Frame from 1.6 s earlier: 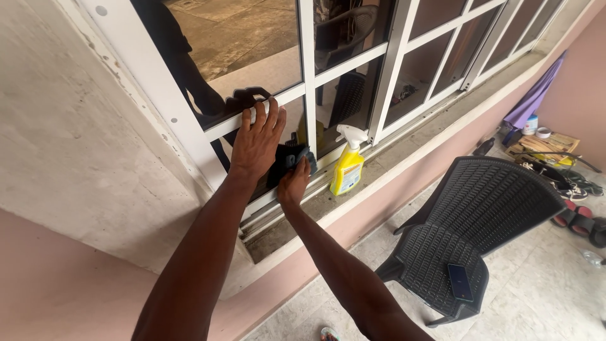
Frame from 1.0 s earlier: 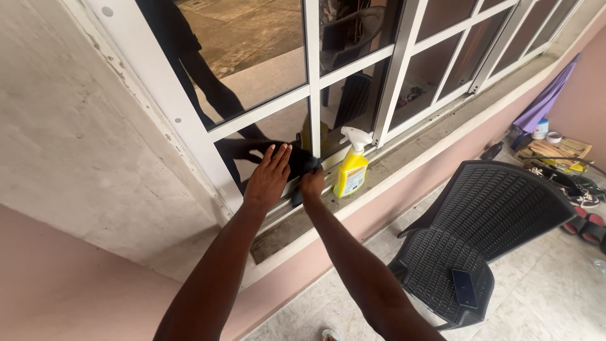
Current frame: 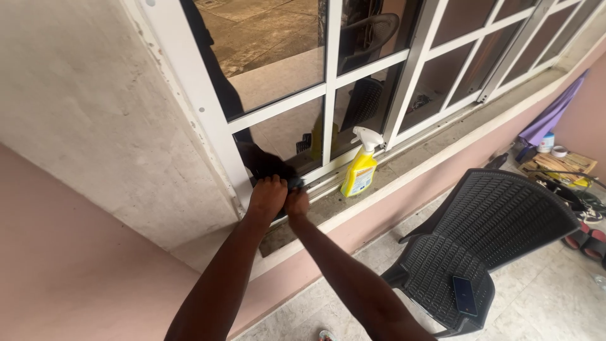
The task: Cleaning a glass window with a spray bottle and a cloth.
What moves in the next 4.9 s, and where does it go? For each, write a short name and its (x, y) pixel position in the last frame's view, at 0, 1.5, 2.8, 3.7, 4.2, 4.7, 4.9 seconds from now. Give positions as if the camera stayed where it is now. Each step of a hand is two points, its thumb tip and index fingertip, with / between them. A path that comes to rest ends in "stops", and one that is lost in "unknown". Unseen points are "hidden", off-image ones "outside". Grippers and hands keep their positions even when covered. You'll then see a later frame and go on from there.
yellow spray bottle: (361, 167) (361, 167) (361, 167) (363, 181) (332, 195) (302, 215) (300, 218)
dark blue-grey cloth: (294, 187) hidden (378, 179) (378, 183) (351, 200) (321, 220) (320, 222)
left hand: (278, 190)/(277, 185) (289, 193)/(286, 181) (353, 204)/(341, 178) (364, 187)/(355, 179) (334, 201)/(324, 192) (305, 223)/(294, 213) (302, 226)/(293, 214)
right hand: (293, 187)/(289, 190) (286, 184)/(294, 179) (382, 190)/(384, 170) (387, 177)/(382, 175) (360, 194)/(352, 190) (329, 212)/(322, 206) (328, 215)/(320, 207)

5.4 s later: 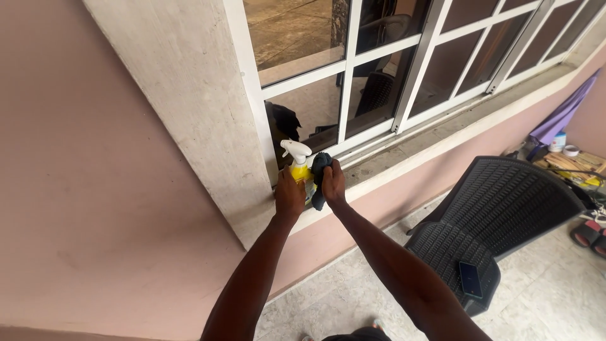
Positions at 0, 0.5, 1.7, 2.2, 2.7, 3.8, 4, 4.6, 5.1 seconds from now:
yellow spray bottle: (299, 177) (297, 177) (278, 190) stops
dark blue-grey cloth: (320, 174) (336, 171) (337, 148) (343, 138) (343, 131) (354, 131) (366, 129) (375, 120) (375, 118)
left hand: (304, 181)/(287, 165) (308, 190)/(288, 175) (316, 150)/(318, 150) (321, 154)/(317, 151) (326, 151)/(322, 143) (340, 119)/(333, 134) (340, 122)/(332, 138) (338, 131)/(331, 140) (335, 132)/(329, 138)
right hand: (328, 166)/(324, 166) (352, 158)/(340, 155) (345, 145)/(347, 141) (344, 135)/(352, 133) (341, 132)/(345, 135) (355, 129)/(357, 127) (370, 122)/(374, 116) (380, 114)/(388, 111) (381, 112)/(389, 112)

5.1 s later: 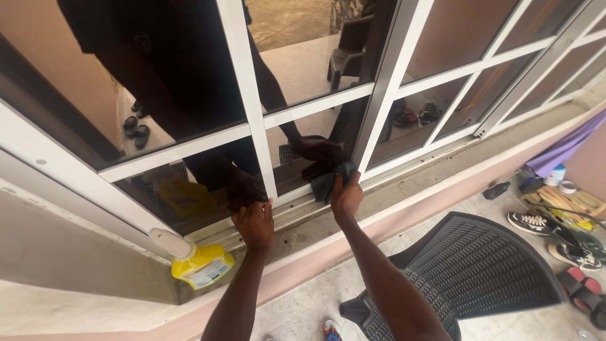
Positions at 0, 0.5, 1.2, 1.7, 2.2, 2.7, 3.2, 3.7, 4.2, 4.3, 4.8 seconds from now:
dark blue-grey cloth: (331, 180) (313, 192) (285, 196) (282, 197) (288, 199) (283, 198) (278, 192) (278, 195) (274, 183) (273, 190) (274, 194)
left hand: (272, 201)/(265, 207) (266, 204)/(262, 205) (261, 209)/(258, 201) (261, 209)/(260, 202) (263, 210)/(262, 201) (265, 211)/(263, 201) (266, 212)/(262, 199) (266, 212)/(261, 199) (269, 215)/(262, 207) (268, 219)/(257, 203) (273, 220)/(270, 209)
right hand: (338, 174)/(350, 173) (324, 184)/(336, 182) (293, 194)/(305, 186) (286, 193)/(293, 189) (285, 199)/(295, 188) (283, 200)/(295, 189) (276, 199)/(286, 187) (274, 200)/(283, 191) (269, 189)/(282, 182) (272, 192)/(282, 184) (272, 195)/(285, 185)

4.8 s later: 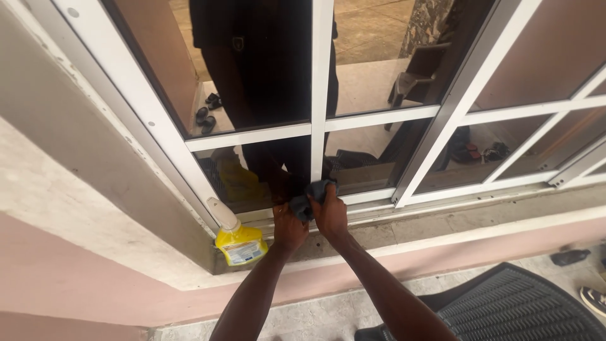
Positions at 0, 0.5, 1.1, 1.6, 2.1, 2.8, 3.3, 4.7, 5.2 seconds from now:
dark blue-grey cloth: (312, 196) (331, 192) (331, 197) (329, 192) (326, 181) (331, 157) (349, 144) (391, 141) (409, 133)
left hand: (306, 221)/(305, 210) (316, 230)/(315, 217) (325, 232)/(322, 227) (319, 221)/(316, 220) (315, 199)/(308, 184) (317, 178)/(307, 150) (335, 168)/(344, 148) (370, 137)/(379, 120) (366, 136)/(375, 112)
right hand: (311, 197)/(325, 190) (329, 198)/(338, 192) (337, 203)/(338, 186) (338, 199)/(343, 181) (330, 192)/(338, 176) (331, 168)/(340, 147) (330, 176)/(337, 151) (370, 161)/(381, 140) (392, 154)/(423, 128)

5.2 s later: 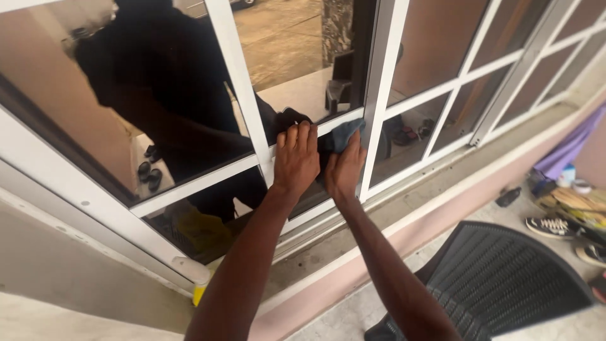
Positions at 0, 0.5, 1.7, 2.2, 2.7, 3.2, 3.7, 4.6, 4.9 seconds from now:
dark blue-grey cloth: (347, 134) (342, 138) (339, 163) (335, 168) (334, 173) (334, 179) (333, 177) (334, 175) (330, 191)
left hand: (310, 148)/(310, 125) (309, 149)/(308, 124) (334, 140)/(343, 129) (330, 142)/(338, 131) (330, 146)/(334, 135) (326, 148)/(336, 137) (330, 147)/(334, 138) (325, 151)/(332, 141) (325, 151)/(331, 141)
right hand: (338, 158)/(357, 127) (337, 159)/(361, 131) (330, 180)/(353, 155) (331, 184)/(351, 156) (330, 192)/(348, 165) (329, 192)/(348, 168) (326, 191)/(345, 162) (327, 191)/(347, 168) (328, 200)/(345, 180)

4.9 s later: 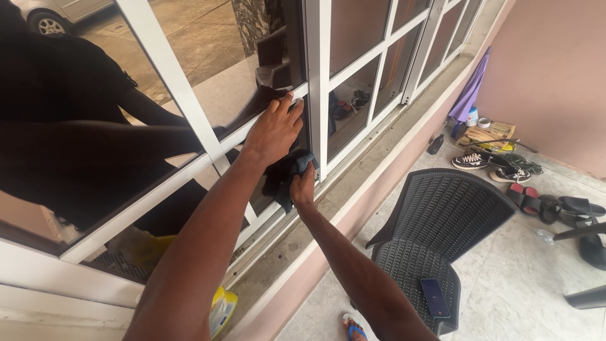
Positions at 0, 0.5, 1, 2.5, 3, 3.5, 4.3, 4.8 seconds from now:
dark blue-grey cloth: (298, 170) (294, 179) (292, 184) (298, 168) (286, 161) (295, 157) (291, 150) (292, 150)
left hand: (287, 130)/(291, 119) (286, 131)/(290, 119) (283, 133)/(287, 127) (270, 156)/(278, 135) (273, 151)/(278, 125) (269, 146)/(278, 126) (271, 146)/(279, 122) (276, 143)/(279, 121)
right hand: (299, 179)/(309, 157) (298, 180)/(309, 160) (294, 185)/(307, 169) (288, 188)/(300, 163) (270, 180)/(278, 154) (284, 175)/(291, 147) (283, 175)/(289, 146) (282, 177)/(284, 146)

